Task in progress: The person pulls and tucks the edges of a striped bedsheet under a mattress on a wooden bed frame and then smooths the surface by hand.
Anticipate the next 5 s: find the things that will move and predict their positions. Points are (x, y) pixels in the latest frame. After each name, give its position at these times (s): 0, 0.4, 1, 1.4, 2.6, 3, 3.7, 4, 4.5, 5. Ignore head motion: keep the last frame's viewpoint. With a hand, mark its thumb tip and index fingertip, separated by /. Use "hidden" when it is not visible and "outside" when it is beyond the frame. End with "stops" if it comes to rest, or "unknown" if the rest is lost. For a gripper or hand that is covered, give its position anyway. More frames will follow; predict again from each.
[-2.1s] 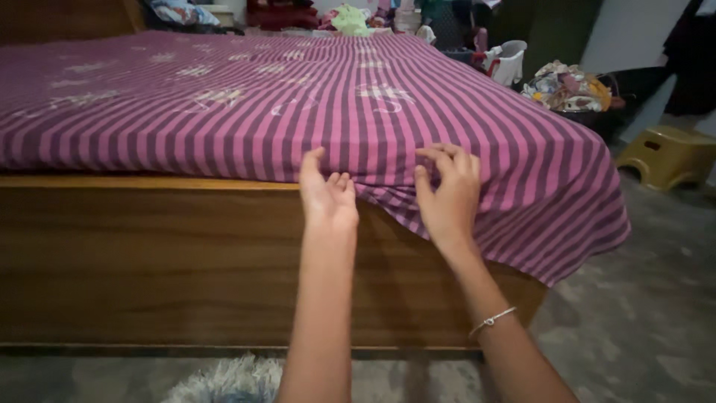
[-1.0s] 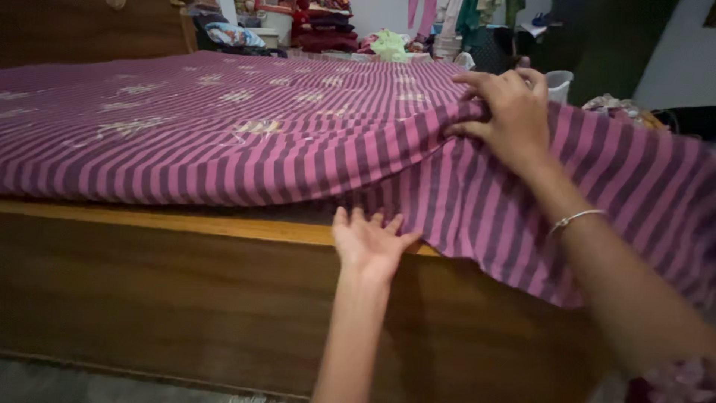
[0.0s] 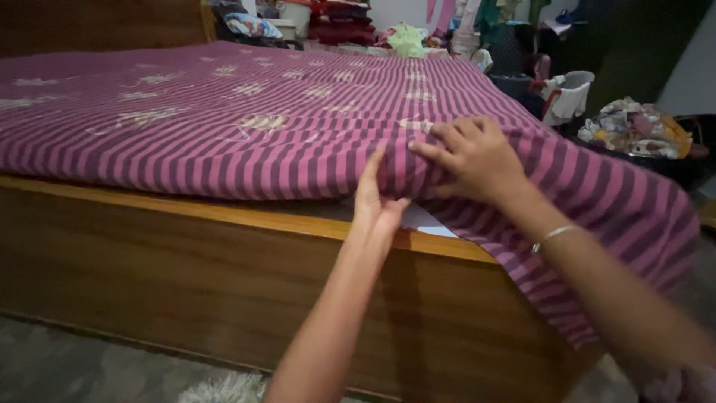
pink striped floral bedsheet: (324, 129) (330, 131) (307, 134) (308, 125) (365, 149) (340, 155) (340, 135) (340, 127) (363, 136) (359, 135)
left hand: (379, 151)/(385, 155) (384, 169)/(377, 170) (411, 215)/(421, 157) (438, 230)/(411, 173) (463, 297)/(444, 248) (485, 256)/(464, 210) (557, 260)/(546, 218) (552, 257)/(544, 233) (451, 198)/(434, 202) (429, 194)/(416, 205)
right hand: (432, 192)/(414, 142) (435, 208)/(414, 171) (451, 219)/(458, 165) (463, 229)/(450, 177) (498, 289)/(507, 236) (528, 306)/(535, 257) (614, 212)/(621, 207) (633, 209)/(623, 209) (671, 207)/(619, 212) (635, 184)/(565, 200)

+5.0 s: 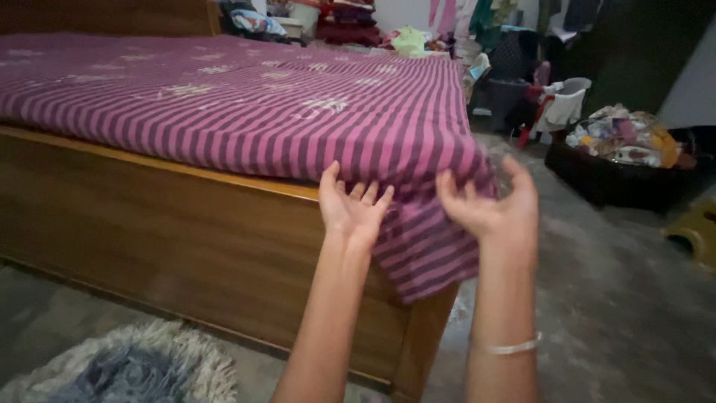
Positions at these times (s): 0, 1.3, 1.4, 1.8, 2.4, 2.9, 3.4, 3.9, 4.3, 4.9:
pink striped floral bedsheet: (274, 112) (272, 107) (276, 108) (272, 123) (278, 116) (304, 117) (305, 114) (305, 116) (305, 119) (315, 126)
left hand: (334, 165)/(340, 181) (349, 142)/(358, 142) (336, 146)/(345, 144) (375, 148)/(352, 125) (390, 209)/(381, 177) (493, 225)/(490, 168) (474, 225)/(477, 180) (473, 230)/(469, 181) (468, 226)/(465, 181) (427, 179)/(420, 138)
right hand: (508, 161)/(466, 179) (533, 137)/(519, 132) (537, 154)/(527, 145) (532, 184)/(555, 157) (439, 191)/(470, 172) (541, 203)/(520, 214) (535, 219)/(527, 215) (525, 224)/(500, 230) (549, 206)/(551, 206) (579, 198)/(603, 184)

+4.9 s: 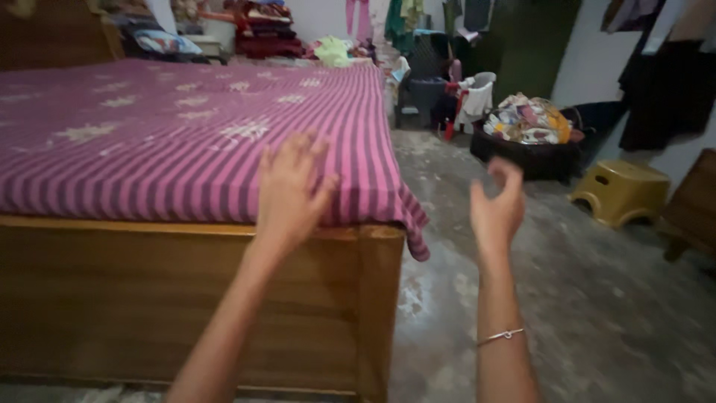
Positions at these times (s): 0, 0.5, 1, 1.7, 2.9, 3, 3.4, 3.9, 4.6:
pink striped floral bedsheet: (213, 140) (177, 126) (144, 78) outside outside outside (117, 53) (162, 87) (99, 90)
left hand: (335, 179)/(323, 141) (314, 168)/(308, 149) (240, 138)/(223, 124) (135, 12)/(127, 17) outside (99, 48)/(76, 21) (162, 192)/(160, 163) (143, 161)/(147, 141) outside
right hand: (477, 180)/(494, 166) (356, 155)/(366, 150) (311, 131)/(318, 117) (285, 13)/outside outside (111, 36)/(122, 22) (317, 137)/(337, 132) (187, 157)/(186, 140) (256, 97)/(250, 86)

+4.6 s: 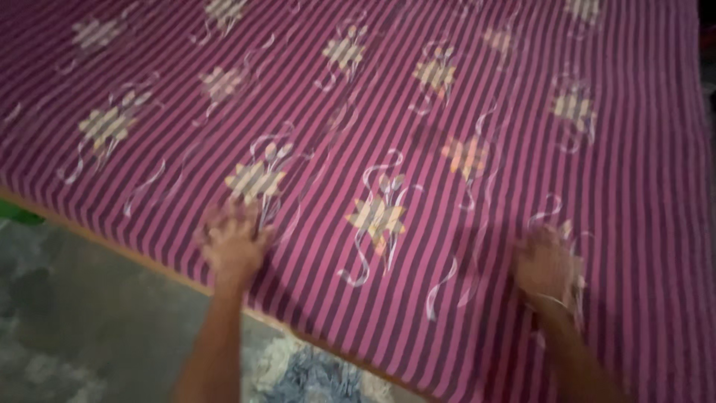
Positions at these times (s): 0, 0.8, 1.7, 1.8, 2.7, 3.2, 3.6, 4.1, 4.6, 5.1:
pink striped floral bedsheet: (380, 168) (416, 171) (429, 162) (424, 164) (320, 126) (281, 117) (281, 101) (281, 21) (251, 32) (193, 59)
left hand: (277, 226)/(259, 201) (396, 197)/(386, 169) (448, 200)/(441, 171) (445, 204)/(438, 174) (294, 137)/(287, 126) (174, 142)/(145, 135) (202, 161)/(193, 147) (161, 164)/(145, 154) (190, 108)/(177, 90) (66, 120)/(43, 107)
right hand: (546, 235)/(549, 233) (597, 207)/(638, 204) (531, 208)/(530, 195) (486, 218)/(483, 202) (268, 182)/(261, 168) (295, 113)/(308, 92) (239, 138)/(248, 117) (213, 137)/(204, 114) (281, 81)/(289, 59) (109, 114)/(111, 88)

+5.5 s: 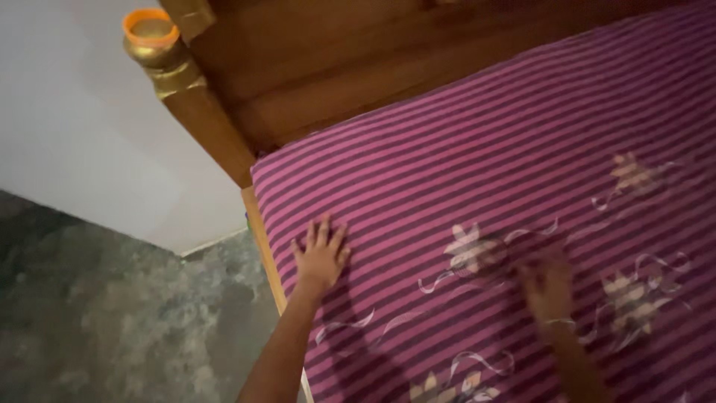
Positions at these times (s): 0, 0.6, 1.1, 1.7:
pink striped floral bedsheet: (503, 229) (444, 208) (409, 205) (405, 198)
left hand: (346, 243)/(339, 219) (334, 187)/(318, 159) (283, 184)/(269, 185) (278, 177)/(273, 189)
right hand: (520, 266)/(525, 261) (448, 193)/(474, 181) (299, 172)/(306, 165) (294, 168)/(289, 163)

